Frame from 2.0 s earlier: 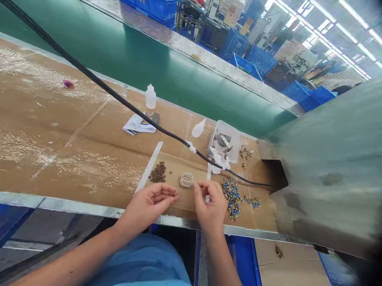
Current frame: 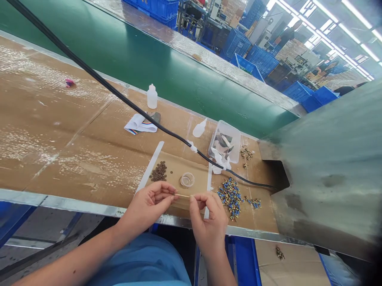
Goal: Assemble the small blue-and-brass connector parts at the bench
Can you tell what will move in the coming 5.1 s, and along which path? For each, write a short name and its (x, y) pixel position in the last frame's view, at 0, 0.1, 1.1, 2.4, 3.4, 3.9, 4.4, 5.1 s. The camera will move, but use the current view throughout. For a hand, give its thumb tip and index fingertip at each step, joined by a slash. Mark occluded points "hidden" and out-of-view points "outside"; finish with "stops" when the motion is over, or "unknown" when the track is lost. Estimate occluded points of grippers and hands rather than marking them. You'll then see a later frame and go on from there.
thin wooden toothpick: (183, 195) (183, 195) (185, 195) (186, 196) (192, 181) stops
right hand: (195, 199)/(192, 204) (195, 199)/(192, 205) (197, 196)/(195, 202) (198, 198)/(195, 204) (200, 183)/(198, 183) (222, 200)/(217, 198) (216, 202)/(212, 199) (215, 197)/(211, 192)

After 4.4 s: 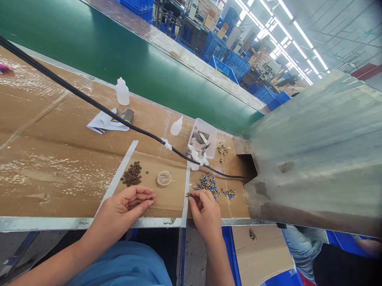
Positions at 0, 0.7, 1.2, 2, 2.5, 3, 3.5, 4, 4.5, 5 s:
small blue-and-brass connector: (189, 194) (189, 188) (158, 201) (154, 202) (158, 200) (154, 202) (154, 199) (155, 194) stops
left hand: (152, 201)/(151, 192) (151, 203)/(152, 196) (151, 203)/(153, 195) (150, 206)/(153, 196) (151, 206)/(153, 195) (150, 206)/(153, 195) (152, 203)/(154, 190) stops
right hand: (193, 198)/(190, 196) (192, 194)/(188, 189) (164, 205)/(160, 203) (159, 206)/(156, 208) (162, 205)/(159, 206) (159, 207)/(155, 208) (158, 205)/(154, 206) (157, 199)/(155, 201) (157, 201)/(156, 201) (157, 196)/(157, 197)

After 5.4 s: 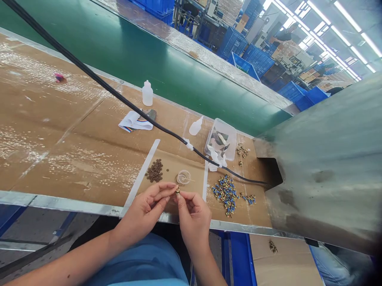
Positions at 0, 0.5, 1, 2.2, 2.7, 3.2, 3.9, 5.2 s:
left hand: (170, 198)/(174, 186) (171, 196)/(173, 185) (169, 191)/(168, 175) (168, 192)/(166, 177) (170, 195)/(167, 179) stops
right hand: (180, 198)/(177, 196) (180, 198)/(177, 195) (177, 195)/(178, 194) (179, 198)/(176, 198) (180, 201)/(175, 199) (180, 205)/(173, 201) (179, 206)/(173, 203) (180, 207)/(177, 204)

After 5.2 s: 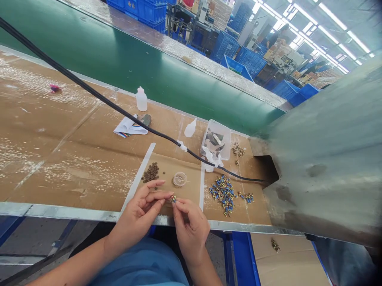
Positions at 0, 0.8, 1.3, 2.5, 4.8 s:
small blue-and-brass connector: (173, 199) (173, 198) (176, 196) (174, 194) (247, 202)
right hand: (177, 208)/(173, 206) (176, 208)/(172, 207) (179, 199)/(181, 201) (175, 200)/(178, 203) (249, 208)/(249, 203)

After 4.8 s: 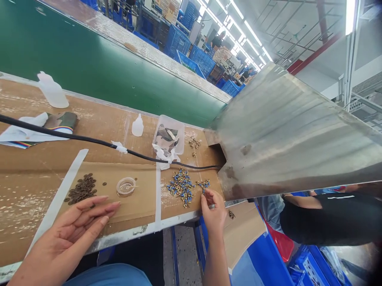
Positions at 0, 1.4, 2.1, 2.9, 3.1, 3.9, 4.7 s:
tiny brown disc: hidden hidden (90, 205) (81, 208) (87, 213) (95, 211) (99, 216)
right hand: (205, 195)/(206, 191) (199, 187)/(202, 185) (170, 195)/(172, 192) (150, 207)/(149, 204) (149, 207)/(147, 204) (149, 206)/(147, 204) (135, 210)/(132, 207)

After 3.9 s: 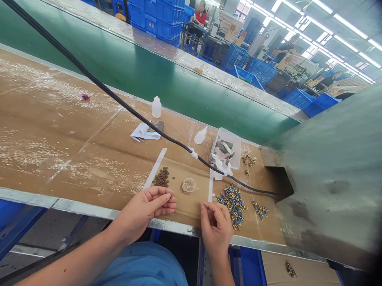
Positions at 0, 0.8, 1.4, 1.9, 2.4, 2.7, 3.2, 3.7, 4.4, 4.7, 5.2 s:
thin wooden toothpick: (192, 188) (192, 188) (192, 188) (192, 188) (194, 188) (192, 187) (191, 188) (191, 189) (182, 200) stops
tiny brown disc: (171, 195) (173, 200) stops
left hand: (172, 196)/(172, 194) (176, 201)/(176, 197) (177, 203)/(176, 199) (177, 203)/(179, 198) (176, 199)/(178, 194) (176, 200)/(178, 195) (176, 202)/(178, 196) stops
right hand: (204, 208)/(202, 205) (195, 206)/(192, 203) (196, 205)/(193, 203) (196, 205)/(192, 203) (201, 195)/(203, 191) (198, 191)/(197, 190) (197, 194)/(195, 189) (198, 194)/(195, 194) (193, 205)/(189, 206) stops

